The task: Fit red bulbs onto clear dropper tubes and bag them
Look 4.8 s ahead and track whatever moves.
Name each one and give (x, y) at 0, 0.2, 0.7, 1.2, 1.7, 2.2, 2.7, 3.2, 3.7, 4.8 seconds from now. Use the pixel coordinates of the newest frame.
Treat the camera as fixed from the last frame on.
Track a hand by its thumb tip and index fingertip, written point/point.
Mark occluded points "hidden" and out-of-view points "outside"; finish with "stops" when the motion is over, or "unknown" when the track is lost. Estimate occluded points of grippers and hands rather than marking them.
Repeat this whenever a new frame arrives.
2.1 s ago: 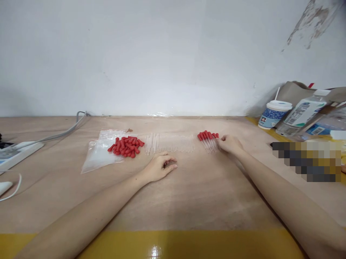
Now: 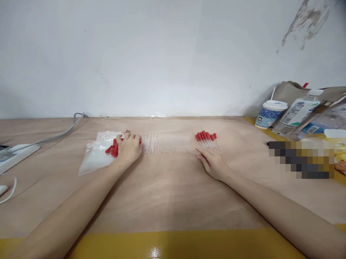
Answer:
clear dropper tube: (199, 152) (194, 153) (188, 160) (187, 164) (186, 163) (187, 164) (187, 167) (195, 158) (218, 142) hidden
red rubber bulb: hidden hidden (174, 162) (176, 164) (176, 163) (175, 164) (175, 166) (183, 158) (212, 135) hidden
left hand: (140, 142)/(140, 141) (150, 144)/(153, 143) (176, 164)/(178, 163) (177, 167)/(181, 162) (177, 166)/(180, 163) (177, 166)/(180, 164) (178, 169)/(181, 166) (177, 168)/(181, 156) (180, 177)/(188, 167) unknown
right hand: (201, 156)/(196, 152) (201, 156)/(196, 155) (193, 161)/(188, 160) (190, 164)/(184, 162) (190, 164)/(186, 164) (190, 164)/(187, 165) (186, 167)/(186, 170) (198, 158)/(196, 161) (216, 140)/(218, 145) (189, 142)/(190, 141)

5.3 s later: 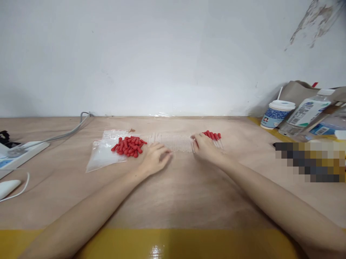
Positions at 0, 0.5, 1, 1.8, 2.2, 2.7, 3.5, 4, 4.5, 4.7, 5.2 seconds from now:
clear dropper tube: (196, 145) (195, 159) (195, 158) (188, 160) (188, 164) (188, 161) (188, 167) (188, 167) (221, 140) (224, 143) hidden
red rubber bulb: hidden hidden (147, 131) (176, 159) (178, 166) (176, 161) (177, 166) (177, 166) (216, 132) (219, 136) (219, 135)
left hand: (170, 154)/(170, 155) (142, 143)/(144, 145) (148, 132)/(150, 131) (178, 161)/(179, 161) (179, 167)/(182, 167) (179, 164)/(181, 161) (179, 169)/(183, 166) (179, 169)/(183, 164) (180, 172)/(186, 166) (180, 175)/(187, 165) unknown
right hand: (196, 143)/(192, 139) (200, 160)/(195, 159) (200, 160)/(195, 159) (193, 163)/(189, 161) (193, 163)/(186, 164) (193, 163)/(188, 162) (188, 166)/(186, 170) (188, 167)/(189, 172) (219, 138)/(222, 143) (217, 140)/(221, 145) (198, 142)/(200, 146)

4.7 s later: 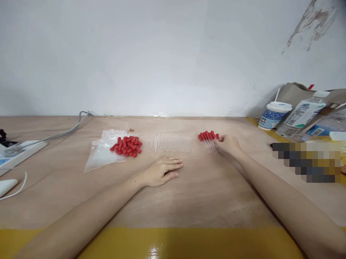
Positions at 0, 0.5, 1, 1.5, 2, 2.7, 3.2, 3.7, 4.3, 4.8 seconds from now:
clear dropper tube: hidden hidden (191, 140) (193, 157) (193, 157) (191, 157) (187, 160) (187, 165) (187, 163) (186, 167)
right hand: (215, 141)/(219, 145) (196, 142)/(198, 146) (193, 142)/(194, 141) (198, 159)/(193, 157) (198, 158)/(193, 157) (196, 159)/(192, 159) (192, 162)/(187, 161) (190, 165)/(185, 166) (191, 164)/(187, 164) (187, 167)/(187, 169)

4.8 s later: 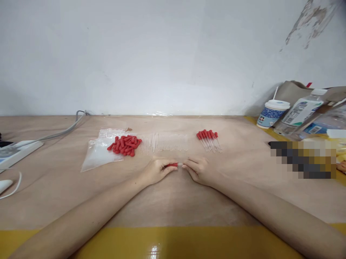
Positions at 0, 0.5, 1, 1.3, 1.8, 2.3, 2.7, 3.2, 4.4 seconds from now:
clear dropper tube: (184, 165) (199, 144) (204, 143) (202, 144) hidden hidden hidden hidden hidden
red rubber bulb: (173, 165) (190, 137) (199, 136) stops
clear dropper tube: hidden hidden hidden hidden hidden (190, 147) (194, 149) (192, 150) (184, 159)
red rubber bulb: hidden hidden hidden hidden hidden hidden hidden (144, 142) (172, 158)
left hand: (176, 168)/(179, 164) (174, 164)/(177, 154) (175, 165)/(180, 161) (175, 165)/(181, 162) (175, 166)/(180, 164) (173, 163)/(175, 163) (137, 144)/(137, 146) (147, 144)/(146, 145) (175, 160)/(177, 158)
right hand: (185, 166)/(185, 168) (200, 145)/(200, 149) (206, 139)/(209, 146) (202, 138)/(205, 144) (190, 142)/(190, 142) (196, 150)/(192, 149) (199, 152)/(195, 152) (199, 153)/(190, 148) (186, 161)/(183, 160)

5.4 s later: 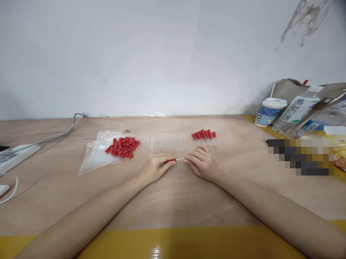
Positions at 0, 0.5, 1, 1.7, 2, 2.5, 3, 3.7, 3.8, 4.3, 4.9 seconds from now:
clear dropper tube: (184, 160) (184, 166) (183, 165) (202, 143) (200, 144) hidden hidden hidden hidden hidden hidden
red rubber bulb: (172, 160) (172, 165) (172, 164) (195, 136) (193, 137) hidden hidden hidden hidden hidden hidden
clear dropper tube: hidden hidden hidden hidden hidden hidden (185, 141) (187, 149) (188, 149) (188, 151) (186, 155)
red rubber bulb: hidden hidden hidden hidden hidden hidden hidden hidden hidden (168, 151) (171, 159)
left hand: (175, 163)/(177, 160) (176, 168)/(178, 165) (175, 166)/(178, 163) (173, 167)/(177, 161) (173, 167)/(178, 161) (173, 167)/(178, 161) (173, 167)/(178, 162) (139, 141)/(138, 143) (139, 141)/(138, 143) (163, 154)/(167, 151) (173, 159)/(175, 159)
right hand: (188, 161)/(185, 161) (184, 165)/(182, 167) (183, 165)/(184, 167) (204, 137)/(207, 143) (201, 139)/(205, 143) (189, 141)/(193, 144) (189, 143)/(190, 142) (193, 153)/(189, 151) (193, 153)/(189, 152) (194, 153)/(190, 153) (191, 157)/(186, 156)

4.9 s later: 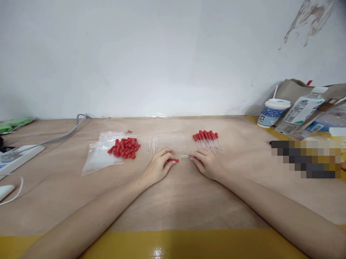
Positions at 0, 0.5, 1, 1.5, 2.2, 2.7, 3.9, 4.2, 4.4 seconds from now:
clear dropper tube: (188, 156) (186, 161) (185, 162) (186, 163) (186, 166) (208, 137) hidden hidden hidden
red rubber bulb: (174, 160) (174, 161) (175, 163) (174, 164) (174, 166) (200, 130) hidden hidden hidden
left hand: (175, 160)/(177, 161) (176, 162)/(179, 163) (177, 165)/(179, 164) (177, 166)/(178, 165) (177, 169)/(180, 165) (175, 165)/(179, 162) stops
right hand: (193, 158)/(188, 157) (190, 163)/(184, 161) (191, 163)/(186, 163) (190, 163)/(187, 165) (185, 165)/(185, 170) (206, 138)/(208, 144) (187, 142)/(190, 144) (186, 142)/(189, 142) (189, 142)/(191, 142)

